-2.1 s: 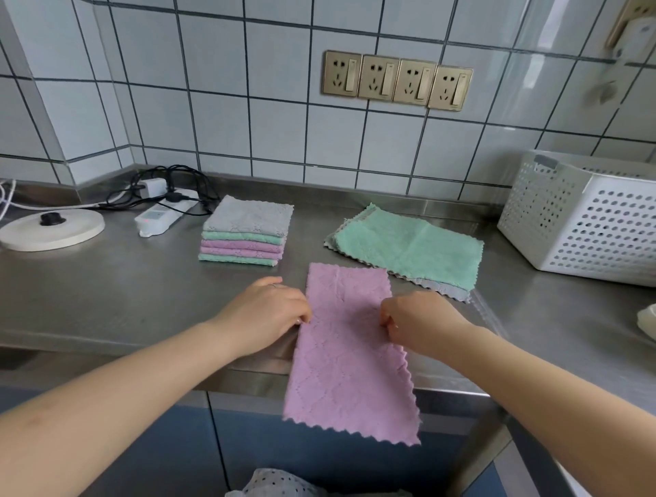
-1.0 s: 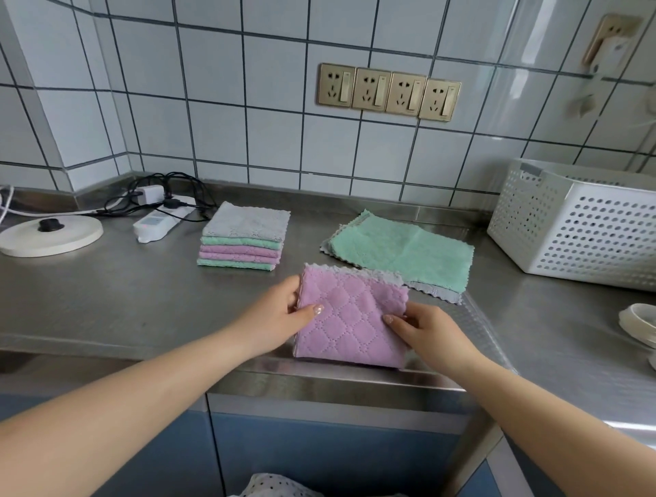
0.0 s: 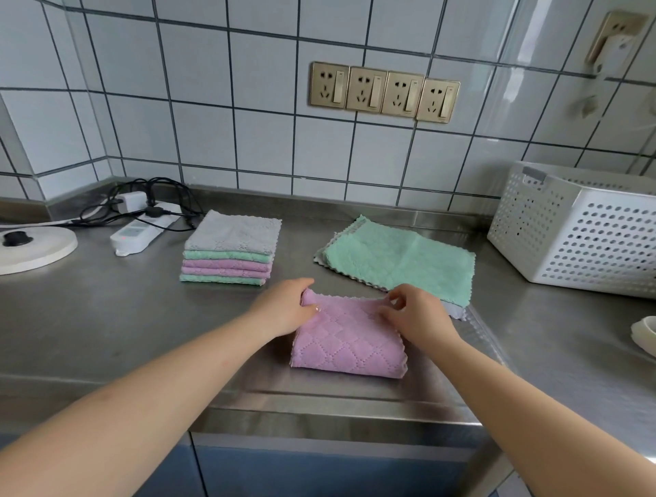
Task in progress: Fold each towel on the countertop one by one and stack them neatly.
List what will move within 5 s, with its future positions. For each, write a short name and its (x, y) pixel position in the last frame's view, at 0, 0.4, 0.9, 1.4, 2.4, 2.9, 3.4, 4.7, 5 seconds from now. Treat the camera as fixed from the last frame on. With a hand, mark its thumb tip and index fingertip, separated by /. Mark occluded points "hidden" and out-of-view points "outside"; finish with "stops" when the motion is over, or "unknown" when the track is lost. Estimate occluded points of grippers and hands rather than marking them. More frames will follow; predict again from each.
purple and gray towel: (350, 335) (350, 333) (351, 330) (364, 335) (344, 328) (313, 281) (242, 222) (245, 237) (260, 230)
left hand: (318, 304)/(312, 275) (310, 292)/(310, 296) (311, 287)/(310, 284) (364, 345)/(367, 313) (315, 309)/(317, 279) (284, 267)/(293, 237) (221, 206)/(220, 194) (234, 228)/(228, 214) (251, 221)/(248, 206)
right hand: (381, 306)/(387, 298) (385, 291)/(387, 290) (379, 294)/(385, 295) (382, 294)/(385, 289) (369, 328)/(383, 291) (335, 275)/(338, 256) (263, 208)/(266, 204) (247, 228)/(268, 222) (294, 233)/(304, 225)

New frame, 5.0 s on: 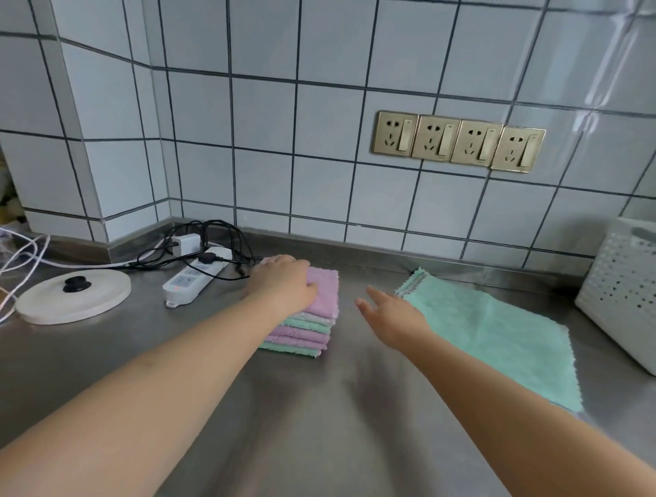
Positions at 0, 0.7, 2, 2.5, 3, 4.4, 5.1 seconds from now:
purple and gray towel: (320, 291) (292, 287) stops
pink and green towel: (490, 336) (488, 324) (490, 323) (496, 356) outside (451, 437) (446, 439)
left hand: (311, 281)/(307, 262) (461, 357)/(441, 348) (415, 323)/(427, 322) (422, 336)/(423, 332) outside/(391, 491) (355, 380)/(365, 352) (426, 425)/(408, 375)
right hand: (358, 297)/(367, 285) (510, 366)/(512, 369) (510, 364)/(510, 359) (595, 399)/(579, 393) outside (554, 407)/(559, 410) (451, 438)/(459, 394)

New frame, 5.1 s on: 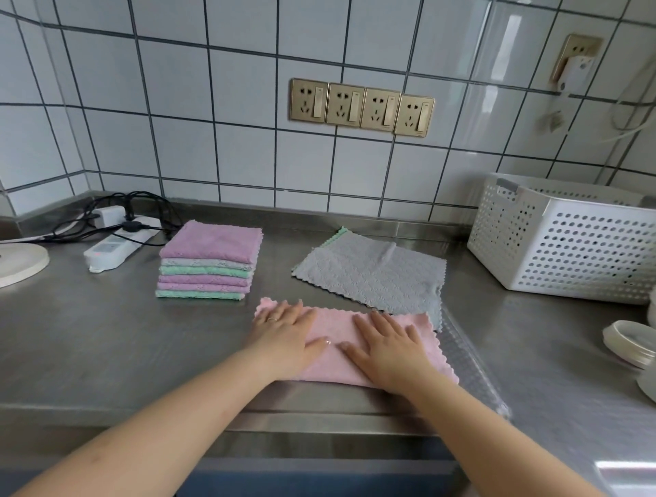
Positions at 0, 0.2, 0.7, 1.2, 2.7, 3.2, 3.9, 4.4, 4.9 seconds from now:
pink and green towel: (342, 344) (340, 346) (353, 347) (354, 354) (338, 332) (339, 346) (334, 366) (329, 343) (325, 324)
left hand: (325, 335)/(316, 304) (309, 328)/(300, 302) (337, 356)/(338, 350) (320, 401)/(331, 397) (292, 340)/(291, 343) (316, 343)/(308, 307) (330, 331)/(336, 299) (315, 331)/(300, 300) (297, 309)/(306, 274)
right hand: (343, 340)/(355, 312) (365, 340)/(377, 313) (373, 330)/(367, 320) (361, 321)/(351, 322) (379, 323)/(393, 348) (369, 348)/(356, 334) (335, 324)/(326, 307) (340, 334)/(356, 310) (340, 324)/(351, 290)

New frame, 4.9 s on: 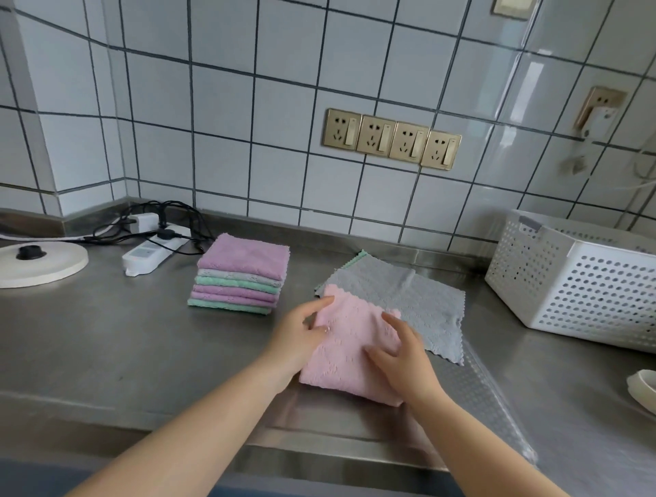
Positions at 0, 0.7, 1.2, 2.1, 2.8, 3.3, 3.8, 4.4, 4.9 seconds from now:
pink and green towel: (351, 345) (258, 238) (252, 253) (264, 251) (248, 248) stops
purple and gray towel: (408, 297) (408, 297) (408, 297) (408, 297) (396, 292) (395, 289) (399, 289) (412, 311) (385, 405)
left hand: (325, 328)/(336, 295) (236, 220)/(243, 213) (234, 220)/(246, 219) (253, 227)/(258, 227) (375, 320)/(373, 313) (367, 299)/(368, 301) (346, 293)/(353, 299) (352, 290)/(360, 295) (326, 401)/(324, 392)
right hand: (365, 346)/(377, 313) (271, 229)/(281, 224) (259, 223)/(265, 213) (296, 248)/(300, 259) (394, 320)/(393, 321) (394, 305)/(404, 313) (441, 325)/(426, 326) (469, 342)/(460, 343) (467, 422)/(470, 431)

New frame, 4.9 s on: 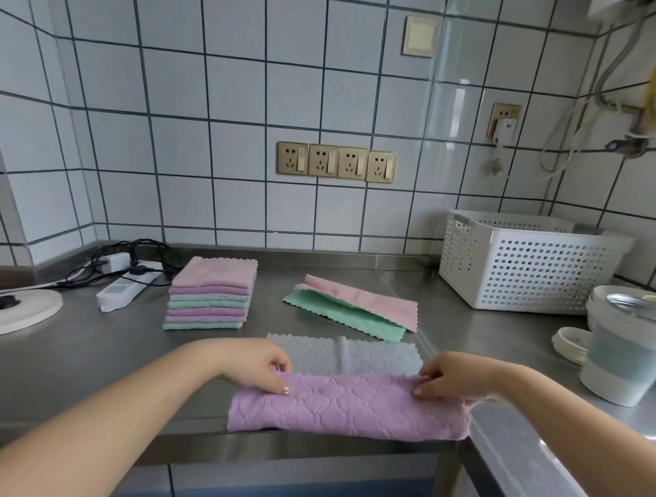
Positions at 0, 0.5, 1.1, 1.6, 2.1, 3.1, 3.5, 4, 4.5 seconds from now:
purple and gray towel: (348, 389) (347, 374) (344, 371) (340, 369) (339, 372) (349, 398) (322, 418) (324, 408) (325, 351)
left hand: (290, 388)/(291, 384) (282, 338)/(278, 338) (278, 333)/(272, 332) (332, 357)/(330, 338) (303, 357)/(290, 332) (272, 402)/(284, 405) (273, 400)/(294, 393) (276, 407)/(306, 397) (297, 347)/(272, 301)
right hand: (410, 388)/(416, 396) (406, 348)/(418, 356) (398, 341)/(413, 347) (335, 353)/(334, 340) (374, 361)/(384, 337) (354, 361)/(360, 362) (355, 395)/(348, 383) (359, 410)/(341, 397) (349, 349)/(353, 344)

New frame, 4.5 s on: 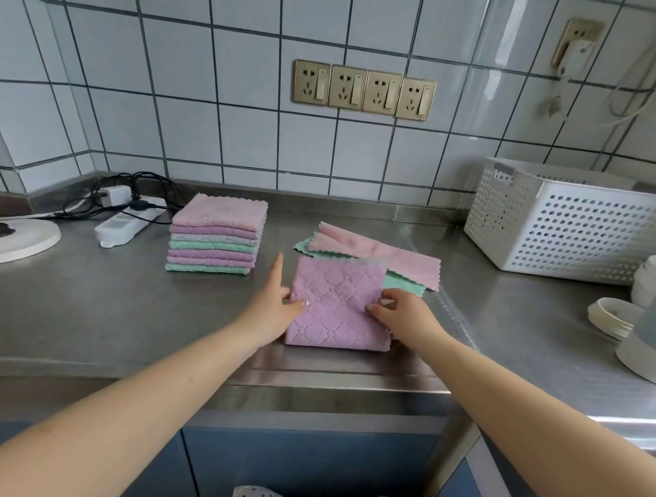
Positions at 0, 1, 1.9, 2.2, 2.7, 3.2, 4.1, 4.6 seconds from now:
purple and gray towel: (338, 304) (331, 313) (326, 311) (317, 290) (231, 185) (223, 208) (229, 211) (222, 206)
pink and green towel: (377, 256) (377, 256) (377, 256) (377, 256) (377, 256) (377, 256) (377, 256) (365, 245)
left hand: (308, 299)/(282, 248) (327, 299)/(327, 279) (305, 295)/(307, 266) (290, 276)/(299, 248) (211, 169)/(213, 154) (201, 197)/(204, 189) (223, 207)/(216, 197) (305, 251)/(316, 255)
right hand: (366, 305)/(370, 300) (333, 306)/(325, 293) (346, 309)/(357, 282) (335, 289)/(346, 261) (256, 181)/(263, 175) (241, 204)/(249, 199) (239, 209)/(250, 204) (358, 276)/(357, 270)

